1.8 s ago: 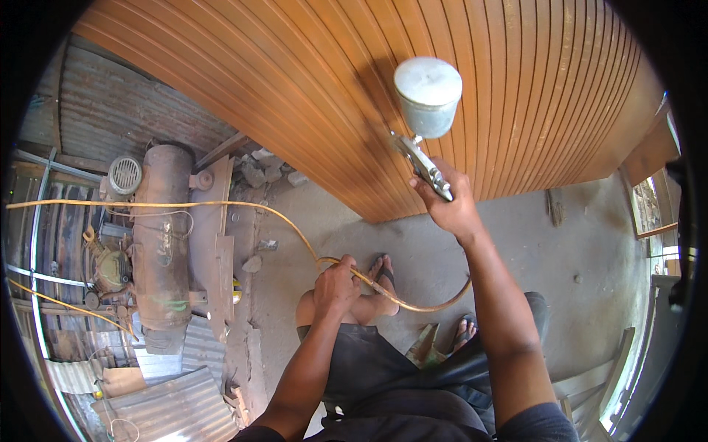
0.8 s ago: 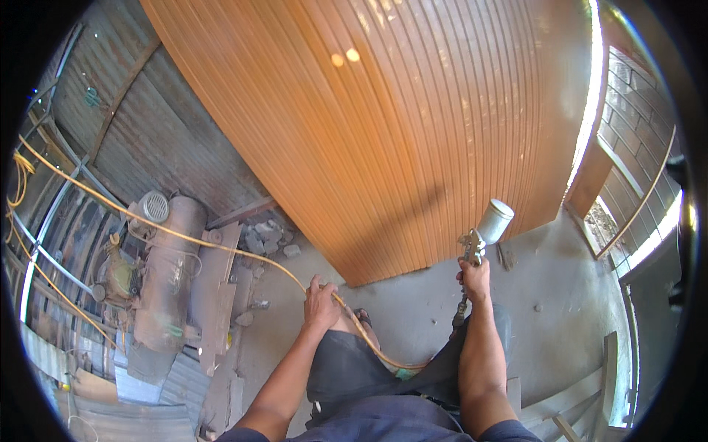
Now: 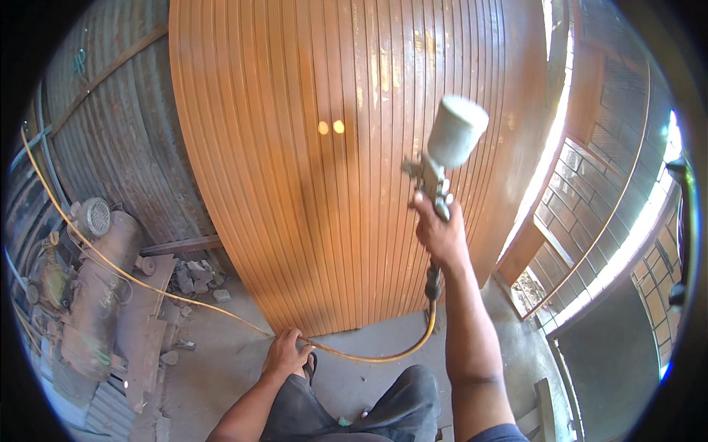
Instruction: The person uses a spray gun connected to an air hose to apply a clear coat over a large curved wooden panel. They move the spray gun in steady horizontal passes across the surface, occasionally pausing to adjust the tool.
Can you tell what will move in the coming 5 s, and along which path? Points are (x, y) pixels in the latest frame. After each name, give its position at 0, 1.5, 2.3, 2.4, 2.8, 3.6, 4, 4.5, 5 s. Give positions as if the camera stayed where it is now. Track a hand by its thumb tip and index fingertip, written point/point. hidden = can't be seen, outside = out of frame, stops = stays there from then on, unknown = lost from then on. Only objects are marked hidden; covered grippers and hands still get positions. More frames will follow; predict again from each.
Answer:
metal spray gun with paint cup: (437, 168) (405, 121) (407, 91) (403, 106) (397, 164) (403, 94) (395, 112) (396, 105) (396, 70)
yellow air hose: (269, 335) (256, 343) (266, 335) stops
left hand: (309, 344)/(300, 337) (299, 339)/(290, 332) (309, 326)/(297, 320) (316, 329)/(303, 323) (317, 337)/(302, 328) (310, 333)/(294, 324) stops
right hand: (414, 196)/(417, 212) (382, 148)/(391, 159) (382, 119)/(394, 135) (380, 137)/(391, 150) (381, 197)/(391, 198) (381, 124)/(392, 137) (374, 145)/(386, 156) (377, 137)/(388, 149) (374, 105)/(384, 117)

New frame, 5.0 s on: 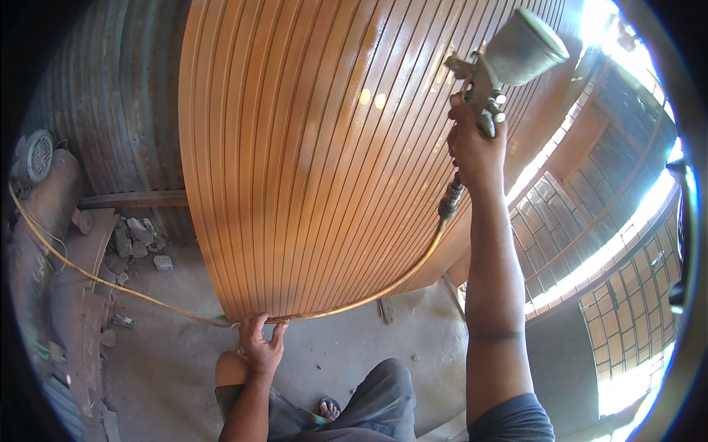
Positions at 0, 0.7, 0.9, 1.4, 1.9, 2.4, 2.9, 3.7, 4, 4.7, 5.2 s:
metal spray gun with paint cup: (491, 80) (427, 143) (415, 177) (466, 92) (473, 79) (430, 146) (442, 122) (465, 71) (442, 92) (430, 118) (481, 70)
yellow air hose: (232, 325) (224, 334) (221, 335) (223, 330) (225, 328) (221, 331) (221, 329) (217, 326) (217, 327) (216, 329) (220, 323)
left hand: (285, 326)/(271, 317) (283, 329)/(268, 319) (282, 330)/(267, 318) (277, 327)/(262, 318) (279, 327)/(264, 318) (281, 329)/(266, 319) (278, 327)/(263, 317) (269, 325)/(254, 316) stops
right hand: (453, 100)/(454, 115) (405, 180)/(412, 181) (399, 212)/(405, 217) (435, 117)/(438, 136) (439, 101)/(442, 119) (406, 181)/(412, 188) (414, 154)/(418, 164) (429, 95)/(433, 109) (410, 126)/(417, 132) (402, 149)/(410, 157) (440, 87)/(441, 102)

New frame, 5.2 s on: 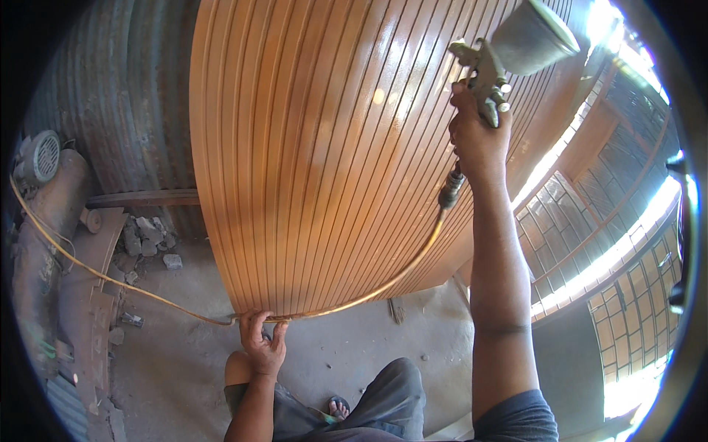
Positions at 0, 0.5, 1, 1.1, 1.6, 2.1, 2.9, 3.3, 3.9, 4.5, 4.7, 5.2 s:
metal spray gun with paint cup: (494, 70) (448, 134) (461, 124) (476, 111) (410, 134) (383, 186) (463, 166) (375, 216) (413, 146) (423, 111) (402, 130) (366, 198)
yellow air hose: (231, 323) (231, 327) (228, 323) (226, 320) (223, 328) (225, 327) (219, 318) (207, 313) (195, 313) (187, 308) (187, 314) (193, 318)
left hand: (283, 322)/(269, 314) (288, 327)/(274, 315) (281, 324)/(266, 314) (277, 321)/(262, 313) (279, 325)/(265, 314) (288, 327)/(272, 316) (247, 313)/(240, 308) (246, 314)/(234, 306) (229, 323)/(218, 320) (233, 320)/(221, 317) (237, 326)/(225, 323) (243, 327)/(231, 325)
right hand: (454, 87)/(454, 101) (418, 167)/(424, 173) (424, 156)/(426, 153) (429, 144)/(435, 134) (382, 177)/(390, 177) (369, 224)/(377, 218) (416, 198)/(419, 180) (349, 247)/(354, 246) (369, 177)/(375, 173) (375, 140)/(381, 138) (361, 168)/(368, 168) (342, 237)/(349, 236)

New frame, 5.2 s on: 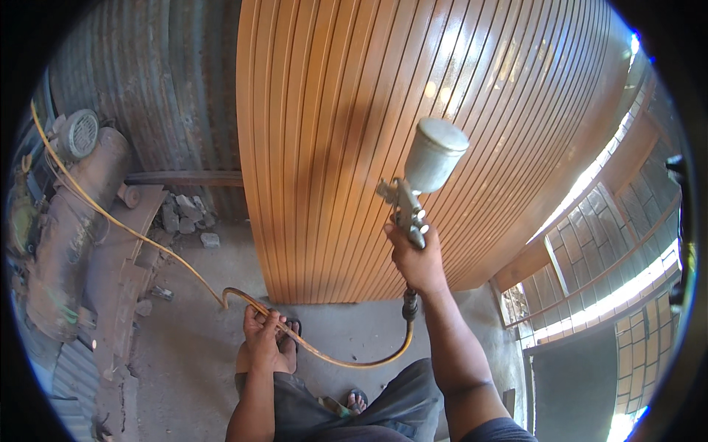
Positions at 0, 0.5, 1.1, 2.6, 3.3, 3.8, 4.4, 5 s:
metal spray gun with paint cup: (414, 191) (495, 117) (404, 185) (523, 129) (411, 229) (461, 282) (540, 201) (492, 201)
yellow air hose: (226, 296) (225, 295) (219, 299) (227, 301) (226, 310) (247, 298) (274, 291) (268, 297)
left hand: (275, 310)/(263, 307) (268, 308)/(256, 306) (275, 311)/(261, 306) (267, 306)/(256, 304) (270, 306)/(261, 303) (285, 311)/(276, 305) (297, 305)/(290, 298) (300, 309)/(293, 303)
right hand: (386, 229)/(393, 229) (436, 143)/(445, 136) (378, 221)/(387, 219) (470, 151)/(470, 145) (387, 261)/(391, 268) (437, 296)/(435, 298) (503, 215)/(505, 209) (464, 224)/(469, 223)

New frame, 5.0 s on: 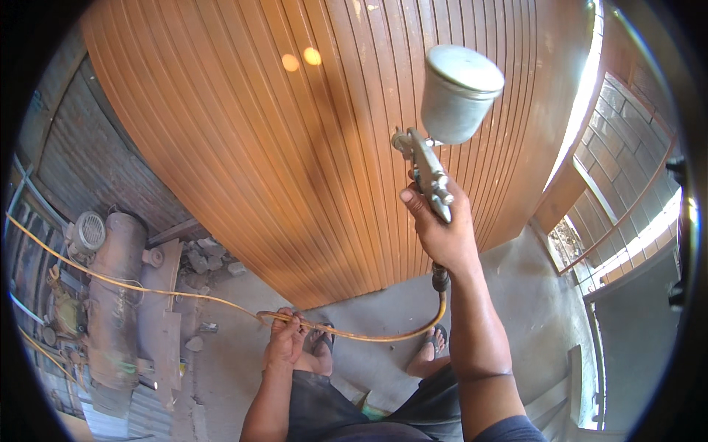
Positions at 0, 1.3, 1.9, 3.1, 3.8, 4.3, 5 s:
metal spray gun with paint cup: (434, 146) (427, 101) (426, 206) (400, 331) (417, 334) (375, 335) (366, 330)
yellow air hose: (259, 315) (256, 322) (256, 330) (215, 356) stops
left hand: (295, 318)/(288, 314) (293, 317)/(286, 312) (281, 315)/(274, 320) (336, 362)/(325, 351) (315, 344)/(313, 343) (328, 343)/(322, 328) (328, 328)/(325, 316)
right hand: (401, 191)/(413, 186) (395, 149)/(404, 147) (406, 248)/(410, 227) (407, 388)/(384, 328) (430, 388)/(396, 331) (368, 392)/(365, 349) (352, 379)/(352, 350)

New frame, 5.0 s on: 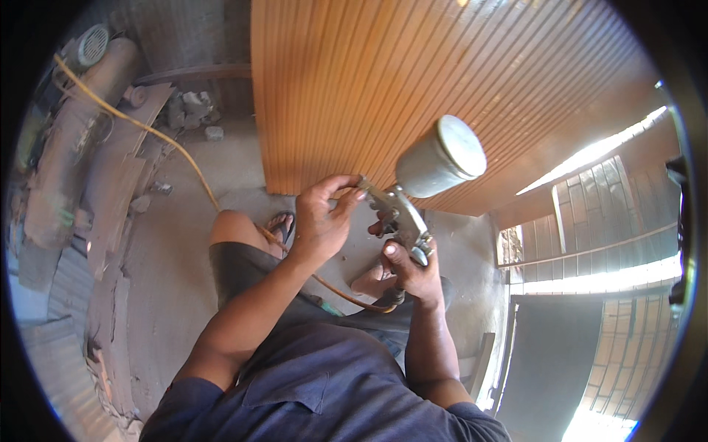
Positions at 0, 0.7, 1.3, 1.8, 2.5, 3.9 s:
metal spray gun with paint cup: (412, 199) (493, 188) (493, 175) (528, 149) (517, 95) (435, 161)
yellow air hose: (207, 188) (207, 188) (221, 200) (222, 201) (249, 198) (249, 197)
left hand: (359, 192)/(358, 180) (334, 226)/(325, 221) (308, 268)/(303, 252) (300, 238)/(296, 226) (302, 206)/(291, 196) (297, 227)/(285, 214)
right hand: (383, 242)/(380, 218) (452, 206)/(455, 198) (457, 187)/(457, 189) (489, 153)/(491, 155) (481, 101)/(481, 111) (412, 175)/(416, 179)

